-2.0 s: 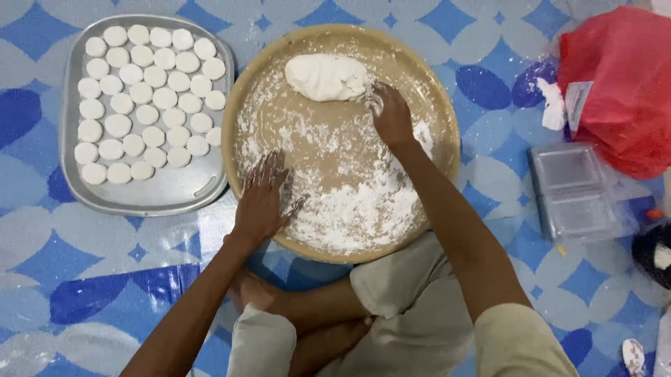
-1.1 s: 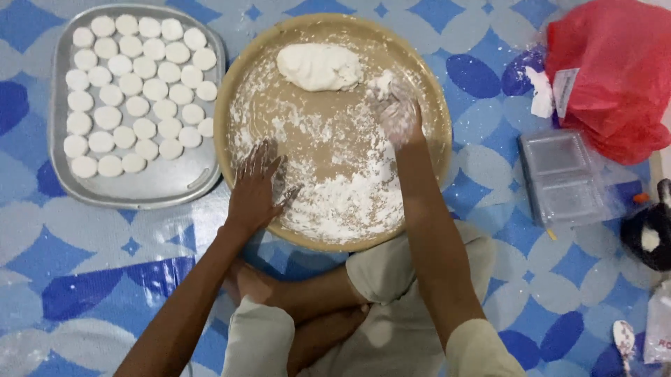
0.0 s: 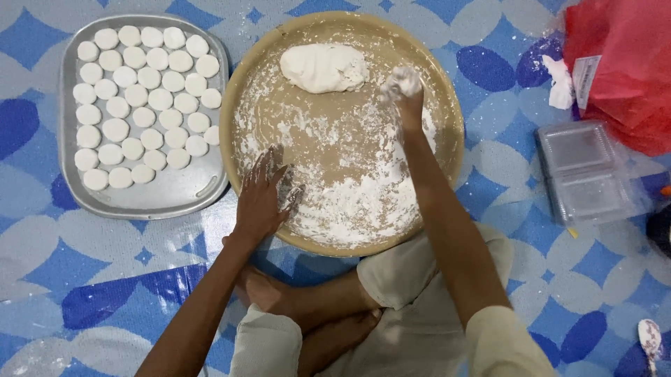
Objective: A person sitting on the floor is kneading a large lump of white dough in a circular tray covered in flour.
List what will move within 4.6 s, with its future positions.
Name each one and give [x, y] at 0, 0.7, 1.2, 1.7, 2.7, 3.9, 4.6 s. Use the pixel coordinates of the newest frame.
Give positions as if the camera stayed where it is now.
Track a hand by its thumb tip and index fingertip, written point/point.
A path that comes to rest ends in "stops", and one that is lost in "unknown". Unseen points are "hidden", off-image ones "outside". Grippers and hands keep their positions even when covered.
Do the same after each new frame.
small piece of white dough: [402, 81] hidden hidden hidden hidden [362, 140] [380, 151]
right hand: [396, 83]/[397, 68] [370, 92]/[387, 55] [359, 125]/[368, 91] [334, 113]/[368, 79] [337, 128]/[360, 96] [366, 155]/[366, 143] [406, 146]/[385, 146]

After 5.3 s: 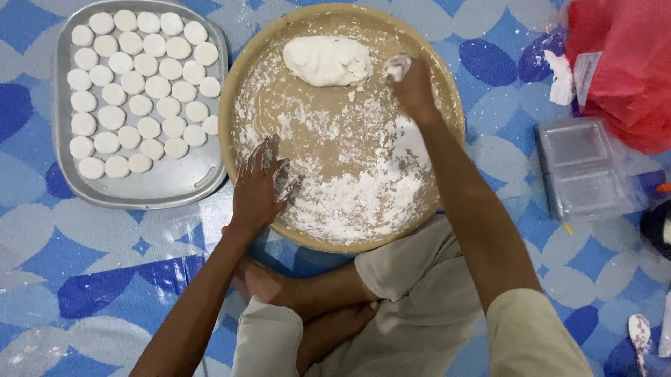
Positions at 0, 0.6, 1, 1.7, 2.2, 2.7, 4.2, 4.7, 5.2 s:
small piece of white dough: [395, 69] [366, 93] [385, 90] [399, 136] [398, 151] [408, 151] [313, 159] [316, 152] [316, 158]
left hand: [290, 194]/[280, 158] [284, 200]/[279, 164] [283, 200]/[278, 162] [281, 197]/[276, 158] [283, 189]/[272, 157] [281, 190]/[267, 161] [292, 153]/[300, 155] [305, 139]/[323, 140] [291, 145]/[313, 145]
right hand: [388, 81]/[394, 66] [359, 95]/[370, 84] [376, 87]/[386, 84] [419, 121]/[401, 138] [396, 162]/[393, 140] [432, 142]/[408, 139] [353, 160]/[359, 141] [357, 174]/[374, 141] [325, 173]/[320, 147]

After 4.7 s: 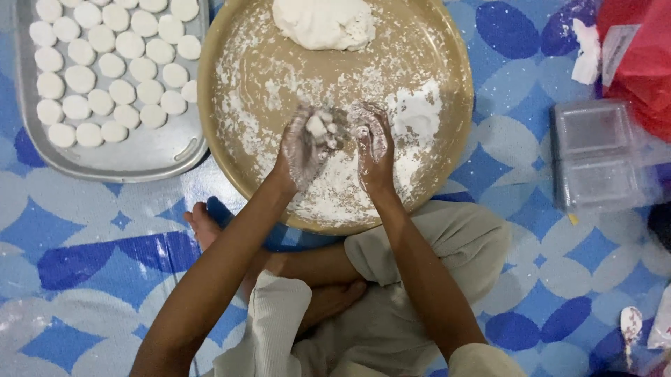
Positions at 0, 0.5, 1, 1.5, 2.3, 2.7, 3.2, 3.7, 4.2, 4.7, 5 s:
small piece of white dough: [319, 126] [318, 130] [330, 133] [399, 103] [397, 110] [393, 105] [420, 87] [408, 91] [409, 89] [415, 85] [416, 83]
left hand: [307, 110]/[327, 112] [290, 114]/[316, 114] [294, 128]/[321, 119] [304, 198]/[298, 164] [305, 211]/[311, 185] [305, 210]/[311, 183] [305, 207]/[311, 183] stops
right hand: [361, 148]/[384, 113] [327, 149]/[324, 119] [338, 152]/[334, 129] [397, 116]/[409, 99] [390, 116]/[399, 98] [387, 110]/[398, 94] [416, 95]/[434, 77] [398, 101]/[419, 81] [404, 89]/[414, 75] [406, 98]/[426, 76] [405, 96]/[426, 76]

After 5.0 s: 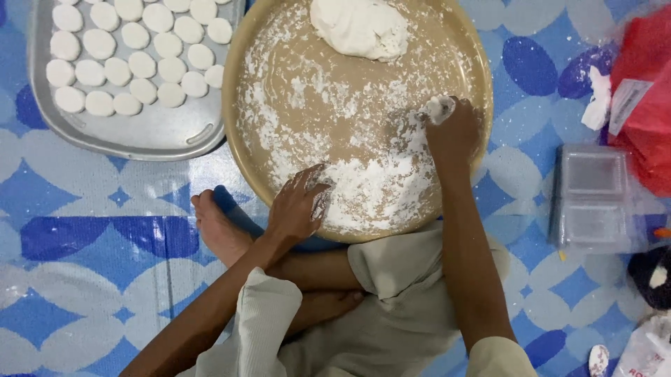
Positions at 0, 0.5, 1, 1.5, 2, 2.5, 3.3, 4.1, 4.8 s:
small piece of white dough: [438, 108] [444, 109] [446, 112] [448, 104] [441, 105] [363, 152] [360, 151] [365, 142] [404, 37]
left hand: [316, 213]/[325, 190] [318, 214]/[327, 189] [318, 215]/[327, 190] [317, 212]/[326, 190] [315, 217]/[325, 191] [362, 182]/[359, 129] [349, 170]/[364, 108] [324, 171]/[331, 138] [310, 183]/[314, 144]
right hand: [426, 118]/[449, 103] [435, 112]/[453, 101] [433, 114]/[451, 102] [443, 106]/[458, 98] [435, 108]/[452, 97] [409, 151]/[387, 153] [359, 171]/[362, 135] [364, 141]/[365, 136] [395, 55]/[401, 42]

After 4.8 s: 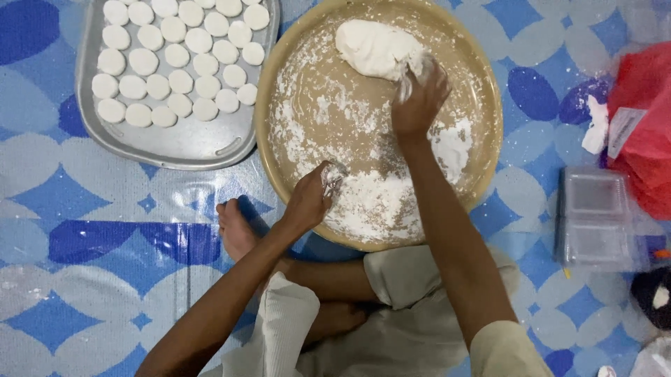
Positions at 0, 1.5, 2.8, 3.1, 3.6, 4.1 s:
small piece of white dough: [411, 69] [415, 153] [430, 85] [435, 80] [437, 75] [441, 66]
left hand: [323, 199]/[328, 162] [323, 201]/[327, 162] [331, 213]/[340, 181] stops
right hand: [403, 84]/[408, 73] [421, 139]/[418, 135] [418, 97]/[437, 78] [429, 87]/[440, 77] [425, 89]/[449, 63] [431, 77]/[448, 60]

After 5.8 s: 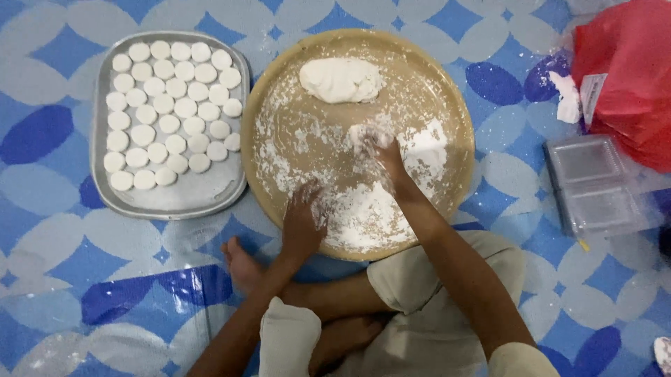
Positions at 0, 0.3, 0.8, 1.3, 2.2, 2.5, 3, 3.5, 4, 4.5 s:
small piece of white dough: [363, 136] [359, 172] [362, 179] [366, 166] [372, 163] [368, 166] [372, 168] [374, 164] [388, 167] [413, 139]
left hand: [327, 220]/[322, 187] [355, 197]/[347, 157] [355, 197]/[368, 158] [359, 183]/[369, 155] [342, 92]/[351, 68] [357, 106]/[352, 75] [366, 131]/[357, 79] [363, 133]/[360, 81] [340, 209]/[334, 172] [338, 233]/[342, 199]
right hand: [391, 138]/[371, 136] [381, 180]/[377, 166] [385, 177]/[376, 178] [389, 171]/[377, 170] [370, 166]/[373, 160] [369, 171]/[377, 168] [380, 171]/[380, 164] [406, 167]/[387, 159] [393, 164]/[392, 157] [405, 136]/[417, 130]

